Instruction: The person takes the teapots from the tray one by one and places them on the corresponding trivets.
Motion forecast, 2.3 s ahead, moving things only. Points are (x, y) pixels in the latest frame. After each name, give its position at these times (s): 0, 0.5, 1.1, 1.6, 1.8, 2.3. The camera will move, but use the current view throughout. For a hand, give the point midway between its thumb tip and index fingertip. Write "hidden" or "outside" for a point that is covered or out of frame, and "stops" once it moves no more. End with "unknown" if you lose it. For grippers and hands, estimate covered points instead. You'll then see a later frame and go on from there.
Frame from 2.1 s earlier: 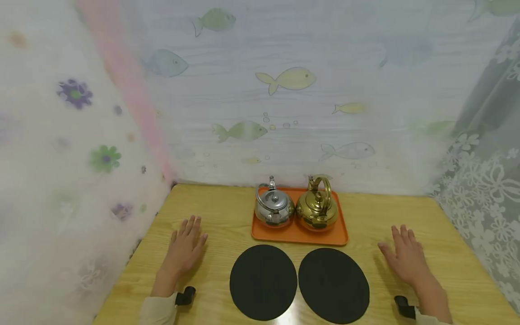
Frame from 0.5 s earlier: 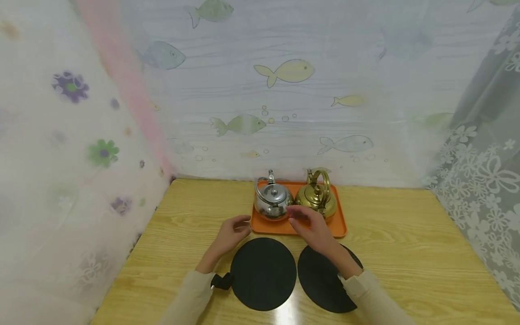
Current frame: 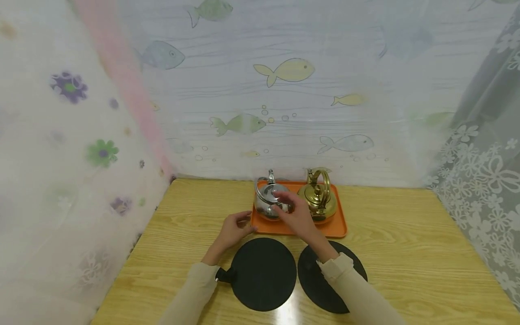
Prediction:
right hand: (270, 201) (263, 199) stops

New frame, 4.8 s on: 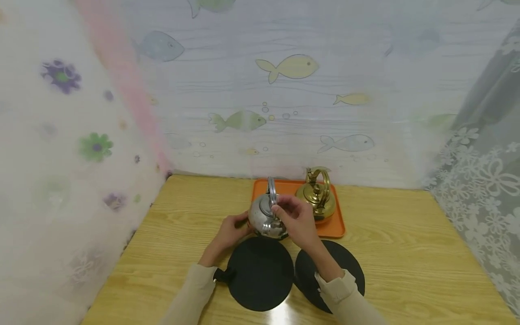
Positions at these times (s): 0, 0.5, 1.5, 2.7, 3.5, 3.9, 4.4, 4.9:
silver teapot: (269, 214) (270, 223) (270, 238) (262, 261) (262, 265) stops
right hand: (271, 206) (273, 215) (274, 233) (264, 257) (260, 266) (258, 271) stops

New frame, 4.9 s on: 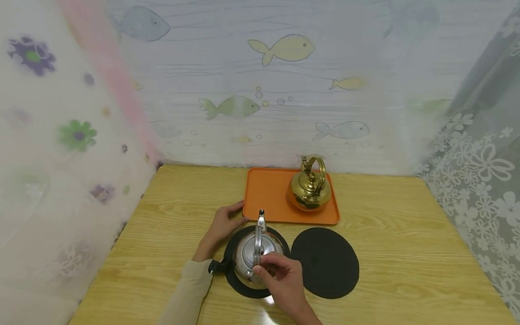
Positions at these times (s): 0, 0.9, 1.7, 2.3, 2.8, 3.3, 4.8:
right hand: (253, 264) (259, 265) (320, 225) (325, 185) (319, 180) (317, 181) (314, 184)

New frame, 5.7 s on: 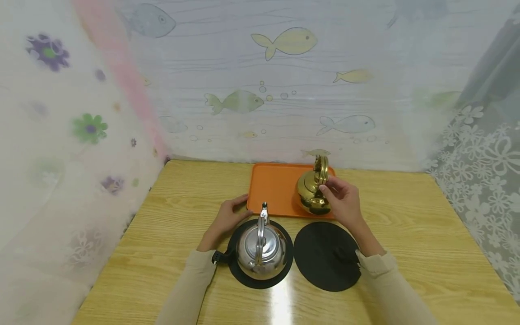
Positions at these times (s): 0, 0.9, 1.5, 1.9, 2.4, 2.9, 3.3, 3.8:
gold teapot: (315, 190) (323, 199) (322, 209) (326, 226) (328, 232) stops
right hand: (317, 183) (328, 196) (329, 211) (334, 229) (336, 239) stops

